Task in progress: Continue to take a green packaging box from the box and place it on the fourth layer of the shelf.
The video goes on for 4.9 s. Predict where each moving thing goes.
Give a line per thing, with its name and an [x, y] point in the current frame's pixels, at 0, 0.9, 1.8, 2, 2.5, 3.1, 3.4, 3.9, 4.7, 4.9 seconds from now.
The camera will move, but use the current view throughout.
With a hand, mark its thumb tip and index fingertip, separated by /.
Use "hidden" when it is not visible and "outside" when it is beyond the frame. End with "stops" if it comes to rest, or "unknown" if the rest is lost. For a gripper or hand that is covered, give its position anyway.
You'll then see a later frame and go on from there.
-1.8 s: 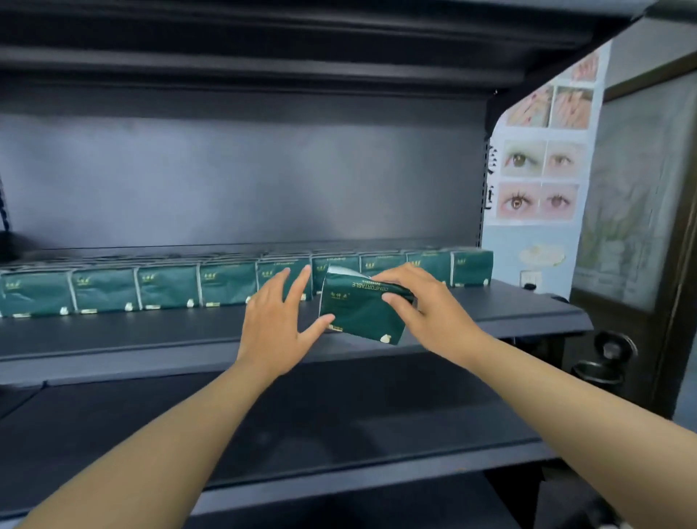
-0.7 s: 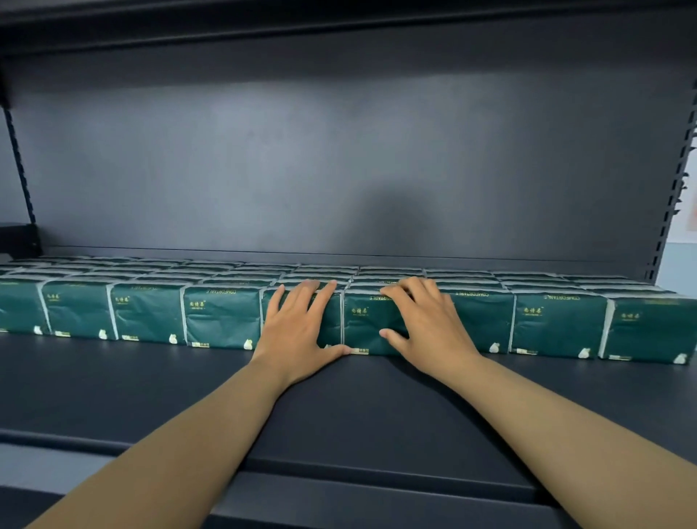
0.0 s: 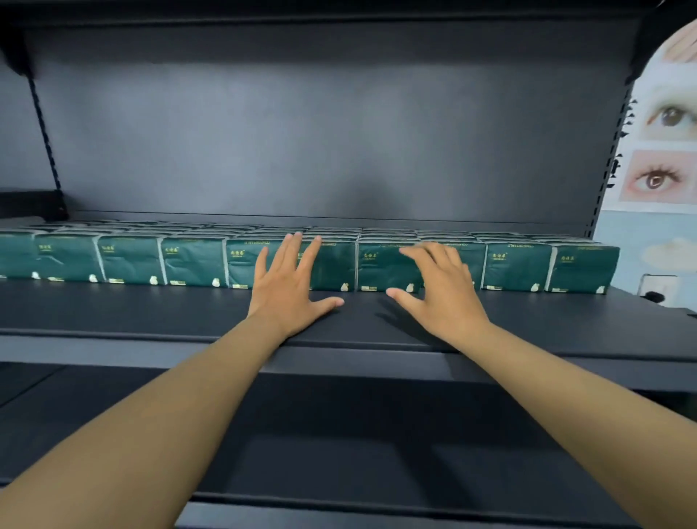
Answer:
green tissue pack: hidden outside outside outside outside outside outside [523, 384] [459, 268] [455, 268]
left hand: [342, 293]/[313, 231] outside outside outside outside outside outside/[298, 499] [436, 380]/[383, 270] [436, 277]/[400, 227] [432, 279]/[397, 235]
right hand: [389, 286]/[401, 246] outside outside outside outside outside outside [560, 362]/[524, 330] [461, 265]/[456, 241] [453, 274]/[452, 240]

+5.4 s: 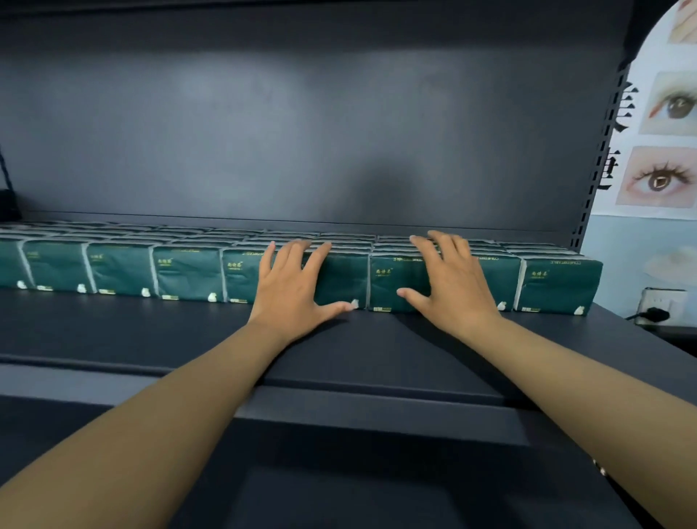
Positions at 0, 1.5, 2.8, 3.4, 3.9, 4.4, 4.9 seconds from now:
green tissue pack: hidden outside outside outside outside [602, 417] [514, 280]
left hand: [352, 304]/[322, 247] outside outside outside outside [486, 430]/[407, 285] [480, 297]/[426, 232]
right hand: [398, 286]/[414, 232] outside outside outside outside [667, 396]/[609, 345] [527, 266]/[511, 249]

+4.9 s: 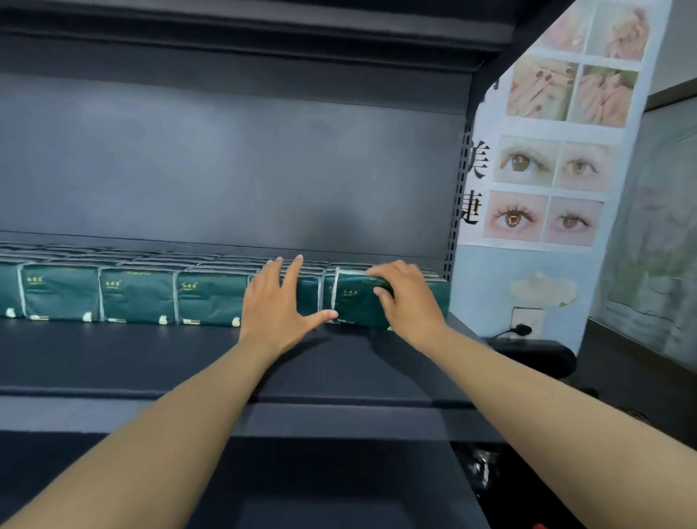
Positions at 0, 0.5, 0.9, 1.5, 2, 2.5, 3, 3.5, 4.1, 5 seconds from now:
left hand: [337, 313]/[297, 256] [337, 321]/[312, 265] [325, 319]/[297, 261] outside outside outside outside outside outside outside
right hand: [376, 286]/[366, 271] [343, 302]/[344, 276] [341, 306]/[357, 265] outside/[67, 434] outside outside outside outside outside outside

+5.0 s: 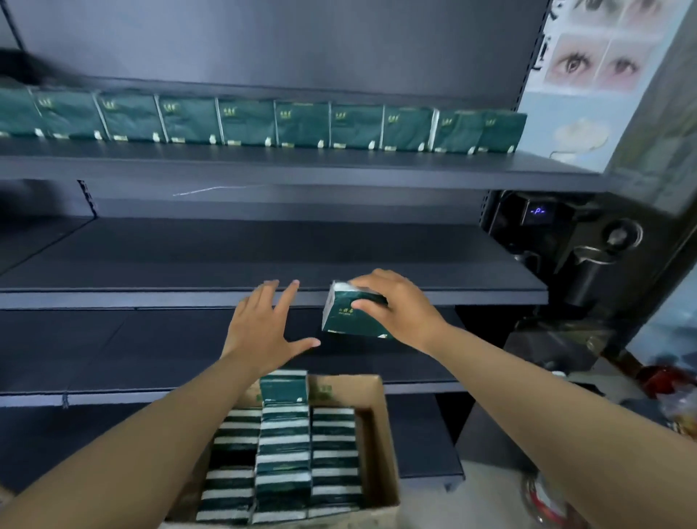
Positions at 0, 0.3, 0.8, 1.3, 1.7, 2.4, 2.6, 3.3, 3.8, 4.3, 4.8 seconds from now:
green tissue pack: [357, 311] [441, 228] [520, 114] [511, 131] [497, 137] stops
green tissue pack: hidden hidden hidden hidden hidden hidden hidden [278, 474] [281, 482] [242, 426] [24, 281]
left hand: [325, 332]/[297, 271] [409, 258]/[373, 197] [480, 125]/[441, 83] [479, 132]/[458, 89] [468, 141]/[442, 113] [419, 167]/[390, 122] [356, 249]/[329, 202] [243, 481]/[222, 456] [239, 487]/[221, 456] [197, 446]/[177, 405] outside
right hand: [358, 298]/[351, 280] [444, 216]/[434, 198] [528, 95]/[521, 82] [512, 115]/[506, 106] [494, 122]/[486, 116] [456, 150]/[446, 137] [401, 228]/[398, 209] [294, 454]/[294, 438] [297, 490]/[286, 471] [264, 423]/[250, 411] [69, 275]/[45, 254]

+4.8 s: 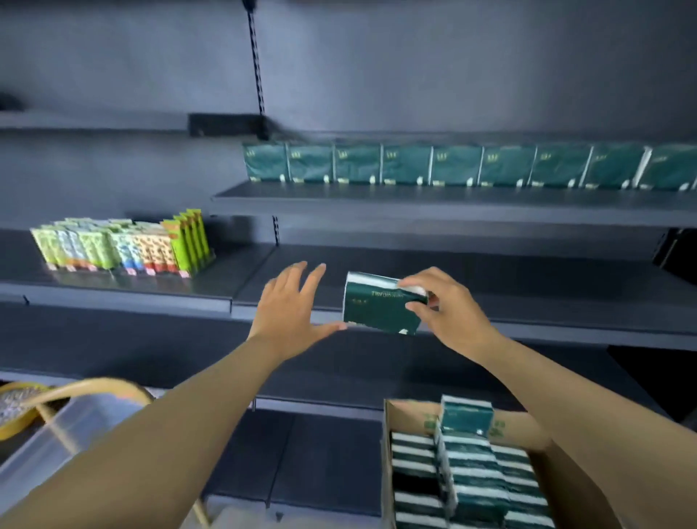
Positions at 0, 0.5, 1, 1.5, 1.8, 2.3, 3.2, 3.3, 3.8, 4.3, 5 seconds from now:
green tissue pack: [383, 304] [289, 180] [259, 161] [264, 165] stops
green tissue pack: [477, 503] [477, 503] [477, 503] [477, 503] [477, 503] [477, 503] [477, 503] [477, 503] [477, 506] [476, 500] [417, 253]
left hand: [345, 316]/[317, 253] [266, 203]/[239, 158] [251, 176]/[233, 135] [256, 172]/[251, 140] [259, 173]/[255, 148] [258, 185]/[236, 150] [408, 415]/[385, 368] [424, 444]/[400, 396] [426, 515]/[399, 491] [427, 523]/[406, 460] [368, 259]/[355, 203]
right hand: [405, 301]/[393, 283] [313, 174]/[301, 161] [272, 153]/[265, 144] [273, 163]/[274, 144] [278, 162]/[285, 141] [298, 169]/[303, 144] [490, 402]/[487, 368] [500, 438]/[494, 402] [493, 522]/[482, 494] [500, 510]/[481, 489] [429, 241]/[416, 224]

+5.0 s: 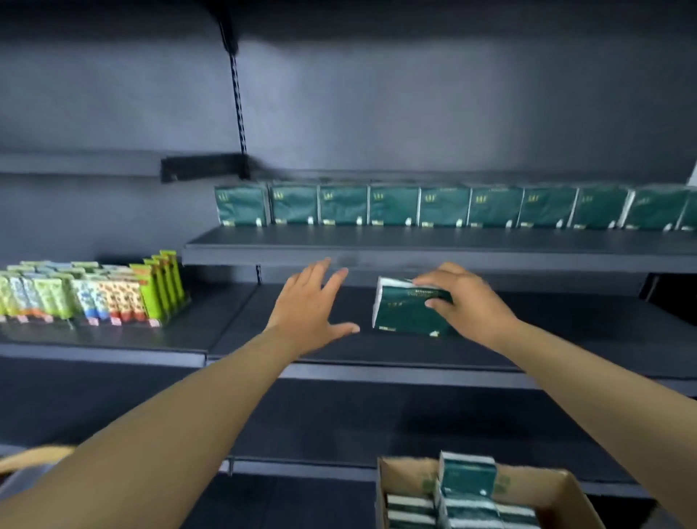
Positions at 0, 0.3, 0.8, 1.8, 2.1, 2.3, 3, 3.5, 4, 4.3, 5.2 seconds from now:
green tissue pack: [412, 308] [343, 210] [290, 200] [295, 208] stops
green tissue pack: outside outside outside outside outside outside outside outside outside [494, 508] [417, 238]
left hand: [359, 317]/[342, 254] [305, 233]/[288, 172] [276, 210]/[259, 167] [289, 231]/[278, 185] [335, 298]/[323, 252] [378, 371]/[370, 318] outside outside outside [441, 527]/[413, 478] [369, 248]/[350, 200]
right hand: [424, 296]/[409, 277] [362, 202]/[349, 183] [296, 193]/[290, 178] [322, 217]/[328, 179] [389, 277]/[398, 236] [439, 342]/[445, 297] outside/[495, 518] outside outside [501, 502]/[487, 490] [421, 228]/[410, 217]

